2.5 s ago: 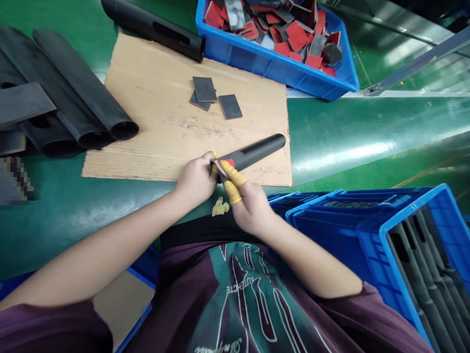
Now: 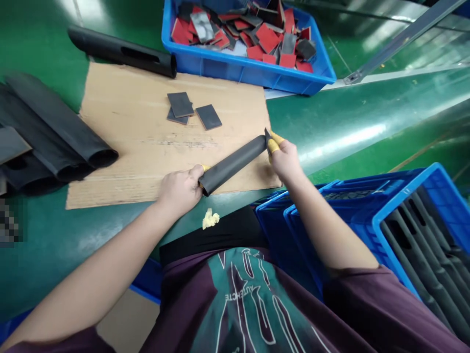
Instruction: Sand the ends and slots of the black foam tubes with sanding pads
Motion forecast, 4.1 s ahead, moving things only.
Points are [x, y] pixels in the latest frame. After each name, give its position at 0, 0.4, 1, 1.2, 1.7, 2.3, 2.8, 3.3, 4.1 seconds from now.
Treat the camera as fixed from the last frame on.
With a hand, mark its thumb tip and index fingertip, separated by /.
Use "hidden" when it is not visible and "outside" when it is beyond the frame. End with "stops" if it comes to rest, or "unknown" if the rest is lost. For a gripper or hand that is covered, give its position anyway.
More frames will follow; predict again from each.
black slotted foam tube: [234, 165] [230, 166] [262, 203] [265, 227] [294, 238] [274, 233] [301, 218] [255, 192] [251, 187]
red and gray sanding pad: [268, 138] [262, 143] [365, 199] [370, 224] [408, 232] [321, 197] [355, 225] [306, 196] [248, 196]
left hand: [193, 184]/[199, 176] [193, 185]/[199, 178] [209, 237]/[194, 224] [210, 252]/[198, 231] [236, 280]/[228, 244] [226, 257]/[231, 239] [245, 241]/[235, 255] [229, 224]/[235, 228] [223, 223]/[227, 221]
right hand: [257, 149]/[249, 138] [257, 151]/[251, 139] [392, 238]/[343, 150] [364, 270]/[335, 174] [395, 261]/[352, 193] [328, 172]/[304, 193] [385, 207]/[333, 188] [292, 201]/[291, 173] [244, 211]/[244, 177]

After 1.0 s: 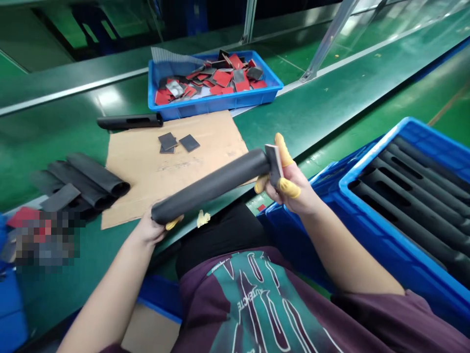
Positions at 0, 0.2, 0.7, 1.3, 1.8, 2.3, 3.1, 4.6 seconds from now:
black slotted foam tube: [211, 186] [218, 203] [247, 207] [243, 213] [247, 198] [218, 190] [220, 187] [221, 193]
red and gray sanding pad: [274, 165] [274, 179] [298, 176] [272, 176] [294, 188] [258, 178] [224, 192] [230, 164]
left hand: [184, 219]/[178, 215] [186, 229]/[182, 221] [209, 247]/[205, 226] [202, 233]/[208, 223] [215, 220]/[207, 231] [208, 214]/[213, 216] [209, 217]/[210, 214] [215, 220]/[212, 218]
right hand: [275, 181]/[262, 138] [265, 206]/[253, 155] [279, 194]/[264, 163] [262, 155]/[263, 177] [297, 167]/[275, 166] [249, 184]/[242, 164] [222, 204]/[219, 179] [227, 173]/[222, 167]

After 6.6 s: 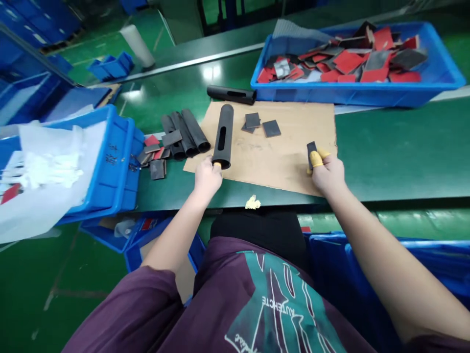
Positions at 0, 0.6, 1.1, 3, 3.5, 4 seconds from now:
black slotted foam tube: [224, 135] [206, 124] [220, 124] stops
black slotted foam tube: [231, 95] [231, 95] [231, 95] [272, 151] [288, 162] [297, 171]
red and gray sanding pad: [312, 152] [308, 151] [316, 150] [335, 194] [429, 205] [389, 193]
left hand: [217, 168]/[221, 164] [215, 134]/[219, 139] [230, 150]/[229, 152] [250, 114]/[254, 114] [260, 128]/[260, 132] [267, 163]/[271, 169]
right hand: [313, 153]/[305, 155] [304, 151]/[297, 155] [313, 152]/[303, 155] [335, 187]/[333, 180] [353, 209]/[451, 159] [354, 180]/[378, 167]

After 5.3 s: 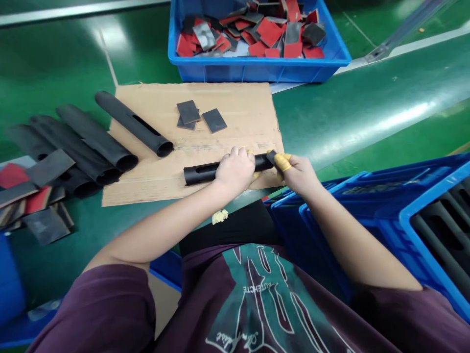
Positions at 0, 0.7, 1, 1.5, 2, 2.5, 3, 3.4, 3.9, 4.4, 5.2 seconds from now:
black slotted foam tube: [229, 169] [225, 170] [225, 169] [227, 170] [229, 170] [228, 168] [229, 168] [224, 169] [235, 170] [232, 174] [238, 186]
red and gray sanding pad: [274, 160] [269, 156] [271, 155] [267, 158] [265, 160] [267, 149] [269, 151] [279, 150] [272, 151] [271, 152] [268, 152]
left hand: [251, 170]/[247, 162] [251, 170]/[249, 161] [250, 169]/[249, 161] [251, 169]/[251, 160] [251, 165]/[253, 159] [250, 166]/[252, 158] [254, 165]/[254, 159] [255, 167]/[253, 160] [233, 184]/[231, 167] [204, 191]/[206, 185] [216, 205]/[215, 202]
right hand: [270, 156]/[264, 164] [263, 164]/[258, 154] [265, 166]/[260, 157] [262, 164]/[260, 156] [260, 161]/[260, 157] [263, 160]/[262, 156] [263, 161]/[261, 155] [277, 154]/[273, 150] [270, 159]/[266, 148] [270, 162]/[267, 148] [260, 167]/[254, 154]

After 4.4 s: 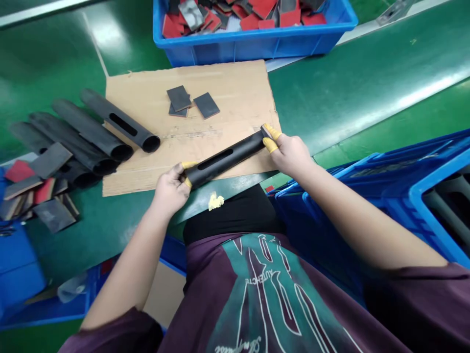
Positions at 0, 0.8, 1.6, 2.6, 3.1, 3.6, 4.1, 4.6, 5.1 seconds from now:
black slotted foam tube: [225, 159] [232, 171] [224, 167] [228, 166] [231, 167] stops
red and gray sanding pad: [266, 133] [262, 134] [237, 150] [238, 152] [256, 128] [236, 160] [209, 198] [236, 163] [229, 171]
left hand: [196, 177]/[200, 172] [209, 191]/[209, 188] [209, 197]/[209, 189] [217, 196]/[216, 182] unknown
right hand: [264, 144]/[262, 131] [253, 149]/[247, 137] [240, 154]/[231, 143] [239, 158]/[230, 148] [248, 142]/[242, 132] [233, 172]/[224, 161] [221, 197]/[216, 185] [228, 185]/[217, 172] [232, 181]/[224, 169]

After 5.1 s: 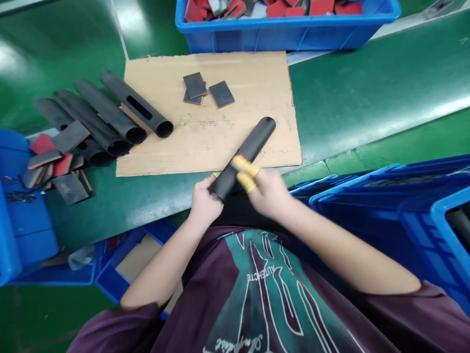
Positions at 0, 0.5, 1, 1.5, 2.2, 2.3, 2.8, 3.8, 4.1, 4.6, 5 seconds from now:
black slotted foam tube: [242, 159] [242, 162] [238, 158] [235, 160] [243, 162] [241, 163] [238, 162] [238, 163] [239, 163] [227, 160] [229, 158]
red and gray sanding pad: [238, 164] [240, 161] [254, 132] [262, 120] [225, 185] [267, 122] [266, 119] [254, 130] [251, 136] [252, 121] [256, 115]
left hand: [228, 191]/[229, 184] [225, 196]/[230, 186] [221, 195]/[223, 183] [230, 191]/[222, 189] [227, 199]/[229, 189] [226, 201]/[227, 187] [222, 199]/[226, 188] [217, 196]/[217, 190] [217, 199]/[221, 190] [214, 193]/[218, 186] [215, 194]/[218, 186]
right hand: [241, 174]/[234, 161] [250, 149]/[242, 136] [250, 143]/[241, 133] [253, 139]/[244, 124] [234, 177]/[229, 165] [259, 141]/[252, 130] [268, 124]/[263, 115] [248, 144]/[243, 134] [247, 145]/[240, 134] [248, 139]/[239, 128] [247, 137]/[236, 126]

